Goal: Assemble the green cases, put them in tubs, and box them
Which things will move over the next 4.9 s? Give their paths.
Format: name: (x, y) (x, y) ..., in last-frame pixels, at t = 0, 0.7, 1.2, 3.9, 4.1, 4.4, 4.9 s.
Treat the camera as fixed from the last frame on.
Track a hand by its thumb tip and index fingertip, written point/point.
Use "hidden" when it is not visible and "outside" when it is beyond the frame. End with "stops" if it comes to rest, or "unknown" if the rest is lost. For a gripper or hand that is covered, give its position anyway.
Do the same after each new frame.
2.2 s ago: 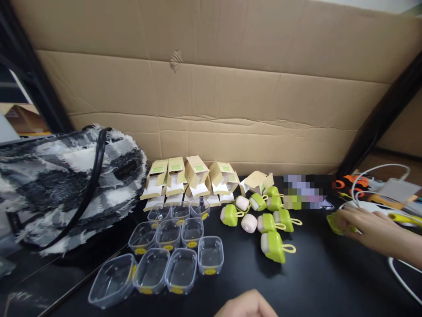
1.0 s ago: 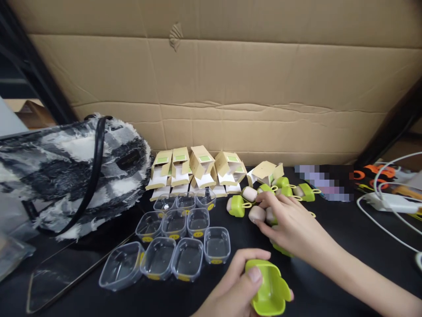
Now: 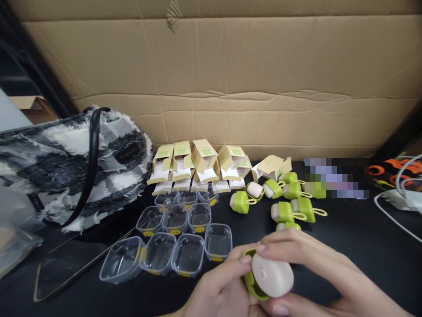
green case with loop: (252, 275) (250, 286) (254, 299) (263, 216) stops
pale pink insert: (272, 275) (269, 288) (272, 299) (267, 211) stops
left hand: (257, 257)/(272, 252) (247, 277)/(264, 277) (250, 289)/(259, 286) unknown
right hand: (269, 305)/(260, 256) (258, 301)/(243, 268) (260, 310)/(251, 296) outside/(249, 315) outside/(245, 316) (263, 311)/(246, 296) (299, 209)/(290, 209)

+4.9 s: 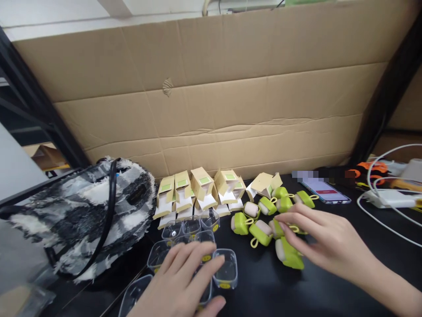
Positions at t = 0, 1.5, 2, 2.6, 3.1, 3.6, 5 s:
green case with loop: (260, 233) (256, 245) (266, 237) (248, 270) (248, 270) (249, 271) (254, 235)
clear plastic tub: (225, 269) (241, 274) (252, 278) (242, 280) (244, 283) (245, 286) (258, 244)
right hand: (287, 224)/(280, 225) (262, 251)/(257, 239) (273, 239)/(266, 229) (265, 275)/(253, 266) (258, 288)/(250, 271) (256, 289)/(249, 275) (247, 219)/(245, 213)

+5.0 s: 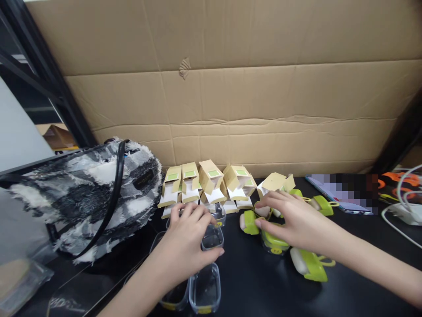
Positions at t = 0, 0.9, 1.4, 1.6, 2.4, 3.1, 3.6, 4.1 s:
clear plastic tub: (212, 237) (231, 242) (238, 250) (239, 250) (243, 264) (243, 267) stops
green case with loop: (249, 222) (249, 222) (253, 210) (249, 219) (245, 245) (245, 251) stops
left hand: (218, 247)/(215, 234) (227, 252)/(234, 260) (232, 263)/(234, 252) (234, 262)/(233, 238) (238, 271)/(237, 238) (238, 271)/(237, 239) (239, 271)/(238, 237) (242, 270)/(242, 247)
right hand: (260, 218)/(257, 212) (255, 229)/(250, 215) (255, 222)/(246, 204) (254, 232)/(241, 210) (261, 259)/(235, 238) (259, 264)/(235, 242) (260, 251)/(238, 235) (254, 255)/(235, 226)

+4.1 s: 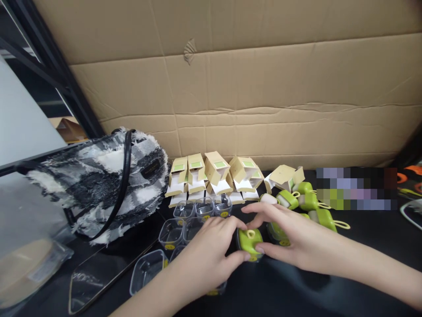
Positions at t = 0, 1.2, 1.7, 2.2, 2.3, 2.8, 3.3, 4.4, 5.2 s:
clear plastic tub: (251, 255) (258, 222) stops
green case with loop: (250, 241) (257, 212) stops
clear plastic tub: (216, 288) (214, 269) (275, 277) (274, 270) (274, 272) (274, 269) (274, 270) (262, 278) (263, 278)
green case with loop: (320, 257) (320, 257) (320, 257) (313, 250) (313, 251) (313, 256) (318, 265) (276, 265) (279, 265)
left hand: (248, 258)/(248, 236) (206, 302)/(228, 252) (277, 315)/(272, 244) (266, 301)/(267, 259) (267, 301)/(268, 257) (272, 301)/(269, 253) (272, 301)/(263, 249) (277, 302)/(266, 253) (273, 302)/(267, 256)
right hand: (260, 244)/(242, 216) (267, 206)/(253, 193) (344, 239)/(351, 244) (316, 261)/(337, 263) (317, 262)/(340, 268) (315, 262)/(327, 257) (321, 273)/(298, 239) (281, 281)/(262, 247) (283, 281)/(270, 249)

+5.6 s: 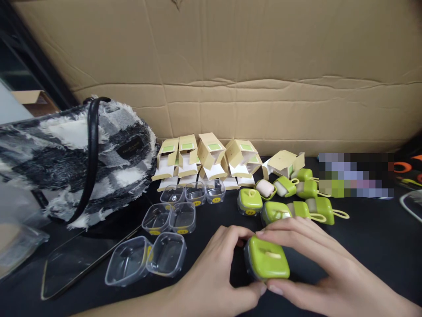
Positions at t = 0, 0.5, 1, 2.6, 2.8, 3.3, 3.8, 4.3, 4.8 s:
clear plastic tub: (250, 267) (251, 269) (250, 267) (252, 236) stops
green case with loop: (268, 258) (266, 259) (264, 259) (254, 222) stops
clear plastic tub: (166, 254) (166, 254) (166, 254) hidden (262, 284) (264, 281) (254, 281) (252, 279) (251, 278)
green case with loop: (299, 210) (299, 210) (299, 210) (328, 203) (323, 219) (288, 263) (274, 271) (273, 274) (272, 274)
right hand: (270, 271)/(259, 239) (287, 265)/(279, 219) (270, 261)/(256, 255) (320, 220)/(324, 182) (324, 224)/(308, 191) (293, 290)/(283, 233) (277, 294)/(266, 247) (267, 283)/(253, 236) (274, 298)/(262, 251)

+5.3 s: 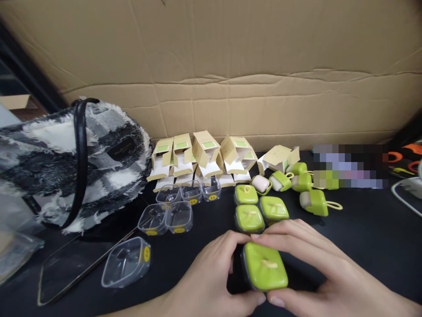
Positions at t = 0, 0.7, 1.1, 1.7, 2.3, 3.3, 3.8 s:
clear plastic tub: (247, 271) (250, 282) (235, 272) (222, 226) (224, 220) stops
green case with loop: (264, 267) (264, 273) (250, 260) (222, 213) (223, 207) stops
clear plastic tub: (179, 217) (179, 217) (179, 217) (179, 217) (179, 223) (259, 277) (264, 273)
left hand: (263, 298)/(258, 252) (258, 307)/(268, 252) (238, 289)/(255, 251) (211, 226)/(223, 210) (191, 231)/(193, 207) (249, 292)/(256, 256) (251, 303)/(255, 246)
right hand: (269, 285)/(253, 244) (288, 249)/(276, 222) (278, 217)/(270, 199) (316, 195)/(308, 192) (321, 204)/(312, 193) (326, 207)/(306, 190) (317, 207)/(303, 191)

